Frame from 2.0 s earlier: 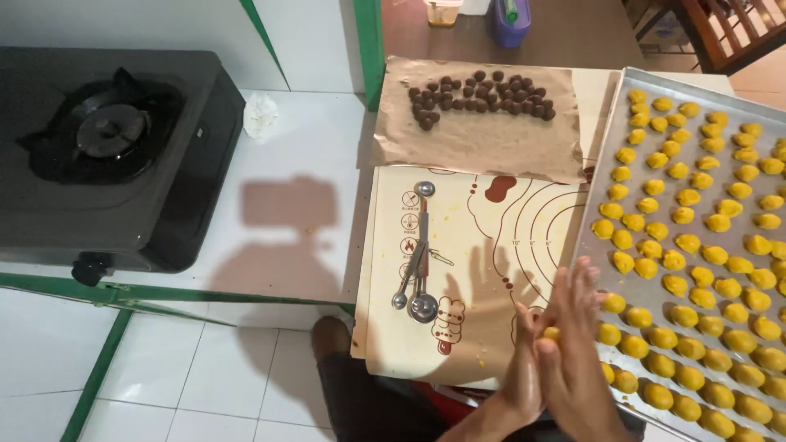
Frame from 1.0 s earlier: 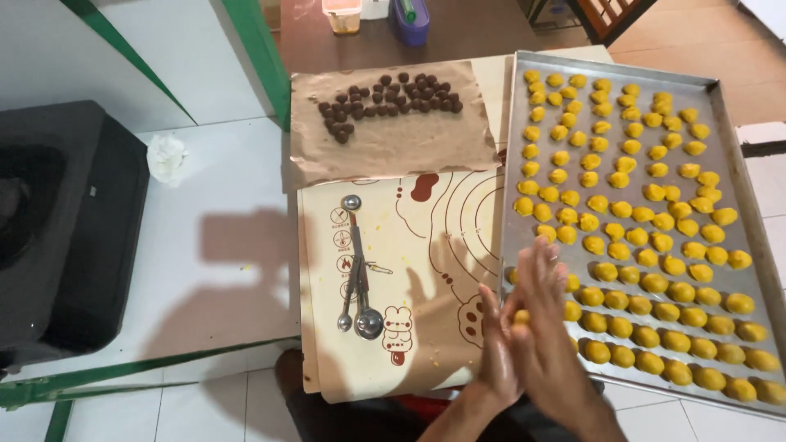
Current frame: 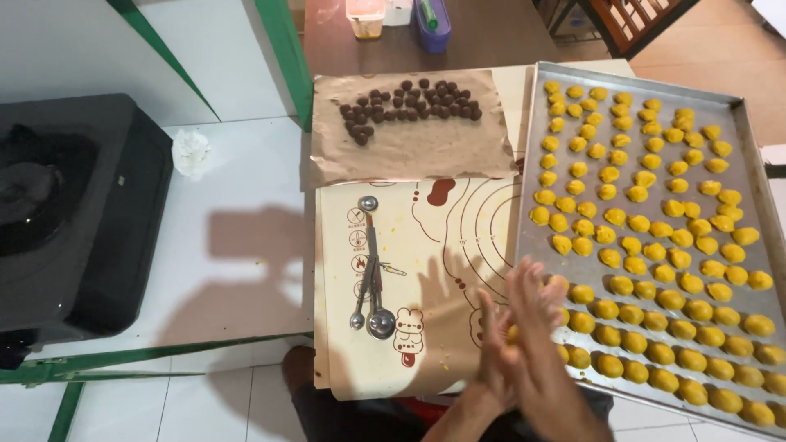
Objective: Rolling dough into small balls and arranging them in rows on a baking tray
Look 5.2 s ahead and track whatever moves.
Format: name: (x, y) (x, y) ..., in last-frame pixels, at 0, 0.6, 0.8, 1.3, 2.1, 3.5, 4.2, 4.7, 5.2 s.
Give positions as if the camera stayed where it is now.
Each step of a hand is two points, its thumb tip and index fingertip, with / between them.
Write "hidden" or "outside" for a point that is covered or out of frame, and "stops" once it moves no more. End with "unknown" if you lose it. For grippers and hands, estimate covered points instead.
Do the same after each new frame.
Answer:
yellow dough ball: (513, 333) (507, 333) (505, 333) (511, 336) (492, 351) (514, 341) (508, 355) (503, 350) (501, 347)
left hand: (480, 295)/(535, 274) (441, 281)/(505, 250) (445, 287)/(514, 256) (468, 292)/(535, 265) (449, 282)/(512, 248) (478, 289)/(540, 261) (442, 285)/(516, 249) (448, 295)/(516, 260) (446, 300)/(520, 260)
right hand: (505, 349)/(513, 274) (474, 388)/(474, 307) (486, 375)/(496, 301) (490, 379)/(504, 302) (495, 411)/(495, 311) (538, 374)/(516, 278) (533, 401)/(529, 307) (529, 391)/(510, 293) (501, 409)/(486, 297)

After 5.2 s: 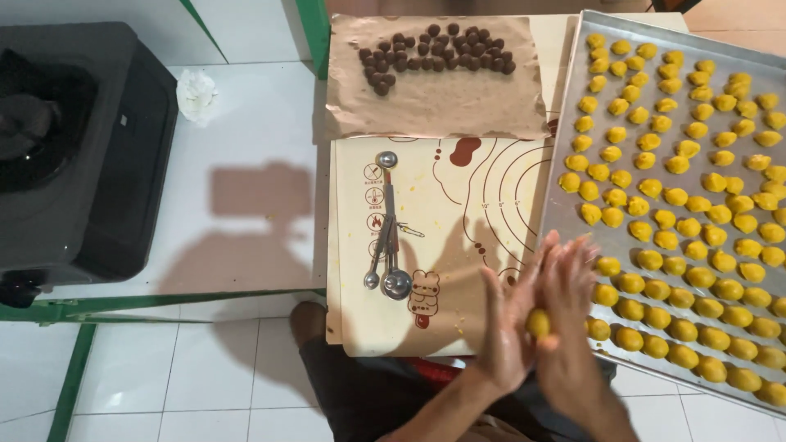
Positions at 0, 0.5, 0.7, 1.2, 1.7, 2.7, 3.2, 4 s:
yellow dough ball: (538, 323) (526, 316) (499, 319) (449, 338) (456, 305) (479, 301) (476, 322) (493, 291)
left hand: (479, 271)/(557, 234) (468, 268)/(542, 233) (456, 267)/(515, 230) (391, 275)/(460, 222) (382, 299)/(439, 240) (438, 257)/(492, 232) (402, 259)/(463, 226) (485, 302)/(490, 273)
right hand: (546, 389)/(529, 270) (518, 358)/(519, 263) (512, 352)/(498, 245) (461, 406)/(436, 271) (459, 243)/(451, 220) (472, 319)/(462, 243) (472, 344)/(457, 293) (497, 291)/(479, 257)

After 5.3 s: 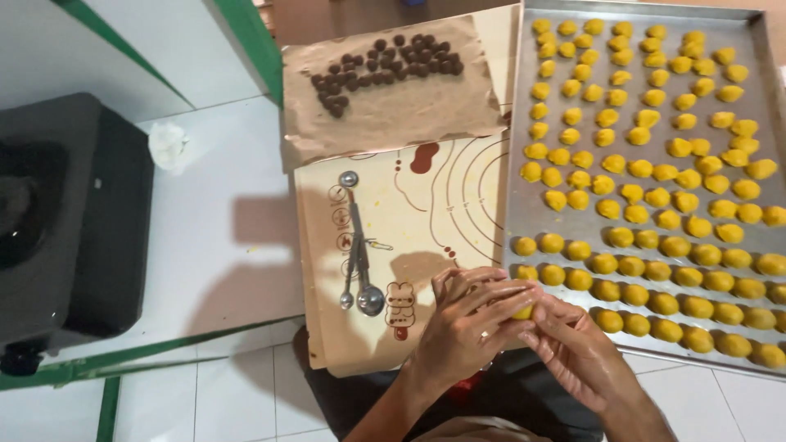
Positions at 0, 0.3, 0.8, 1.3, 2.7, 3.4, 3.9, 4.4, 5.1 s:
yellow dough ball: (523, 308) (539, 306) (564, 302) (575, 310) (571, 315) (539, 313) (549, 321) hidden hidden
left hand: (531, 320)/(535, 290) (548, 316)/(552, 284) (573, 308)/(584, 283) (587, 317)/(599, 291) (584, 319)/(598, 300) (519, 258)/(574, 240) (553, 273)/(568, 234) (500, 262)/(549, 235) (525, 264)/(574, 238)
right hand: (537, 311)/(512, 295) (555, 309)/(532, 285) (578, 303)/(539, 290) (584, 314)/(553, 292) (576, 318)/(545, 308) (546, 365)/(542, 321) (579, 314)/(573, 271) (528, 335)/(517, 266) (536, 349)/(535, 260)

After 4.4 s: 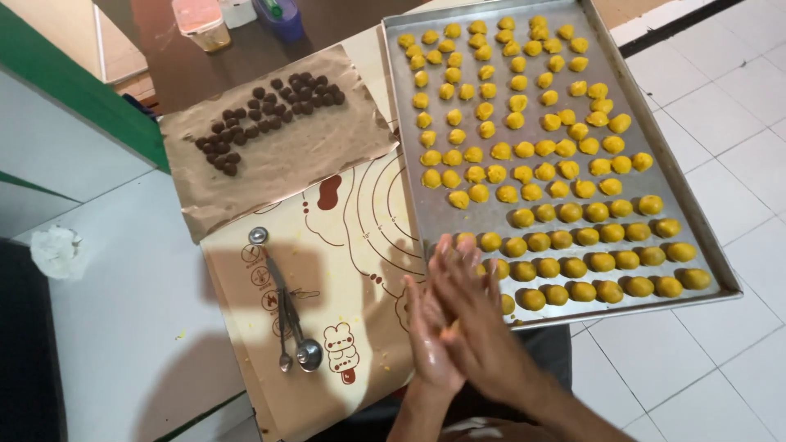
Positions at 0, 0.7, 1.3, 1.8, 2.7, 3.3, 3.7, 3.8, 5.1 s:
yellow dough ball: hidden hidden hidden hidden (517, 307) (532, 316) (536, 320) (538, 317) (522, 246)
left hand: (408, 278)/(449, 238) (430, 274)/(472, 233) (416, 264)/(472, 223) (433, 283)/(496, 254) (543, 313)/(465, 239) (526, 308)/(535, 295) (535, 319)/(543, 308) (537, 318)/(545, 303) (535, 260)/(537, 230)
right hand: (435, 350)/(418, 280) (441, 363)/(428, 273) (460, 368)/(450, 279) (464, 311)/(453, 236) (539, 251)/(478, 232) (549, 258)/(477, 234) (551, 257)/(476, 240) (554, 257)/(479, 239) (585, 270)/(560, 253)

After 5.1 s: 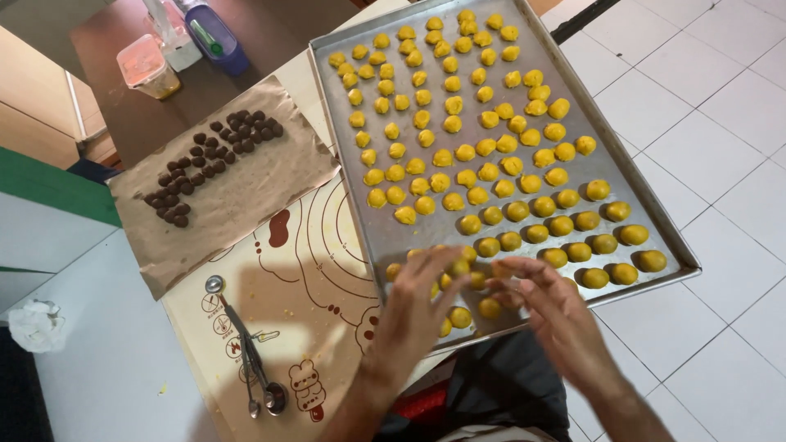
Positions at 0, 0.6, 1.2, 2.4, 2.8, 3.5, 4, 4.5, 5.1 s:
yellow dough ball: (457, 265) (447, 251) (438, 238) stops
yellow dough ball: (493, 215) (493, 215) (490, 236) (456, 353) (410, 385) hidden hidden hidden hidden
left hand: (467, 280)/(466, 248) (455, 234)/(454, 217) (480, 267)/(479, 227) (441, 390)/(440, 324) (356, 371)/(382, 303) (327, 370)/(366, 291) (336, 367)/(379, 289) (367, 351)/(416, 287) (336, 368)/(393, 290)
right hand: (520, 282)/(499, 264) (494, 228)/(485, 212) (496, 260)/(487, 225) (451, 358)/(430, 341) (396, 413)/(377, 351) (367, 385)/(391, 315) (377, 378)/(412, 318) outside/(397, 353) outside/(401, 364)

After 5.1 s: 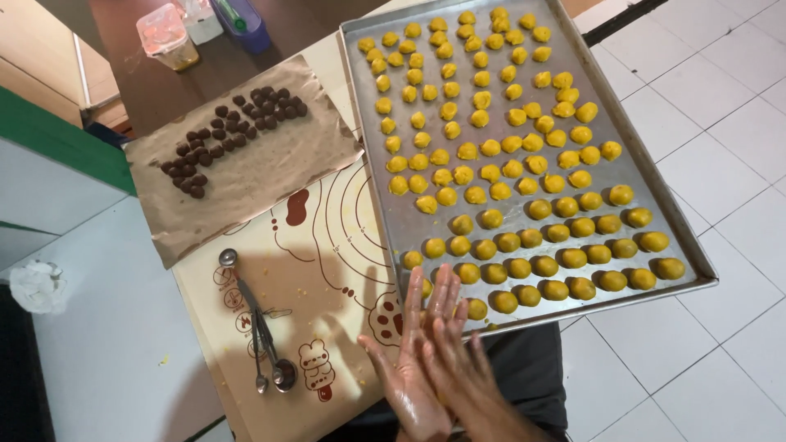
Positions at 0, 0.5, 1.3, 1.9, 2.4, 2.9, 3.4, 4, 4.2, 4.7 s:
yellow dough ball: hidden (455, 383) hidden hidden hidden hidden hidden (480, 378) (484, 360) (511, 339)
left hand: (364, 339)/(422, 269) (378, 333)/(436, 269) (393, 319)/(468, 267) (389, 321)/(463, 271) (394, 324)/(475, 279) (408, 324)/(484, 284) (419, 324)/(498, 289) (402, 326)/(477, 281) (402, 328)/(437, 276) (521, 354)/(503, 323)
right hand: (442, 438)/(423, 343) (440, 431)/(429, 340) (428, 357)/(444, 307) (441, 433)/(430, 356) (447, 422)/(436, 341) (451, 418)/(443, 347) (460, 425)/(452, 326) (478, 406)/(455, 320) (496, 362)/(456, 306) (524, 324)/(481, 292)

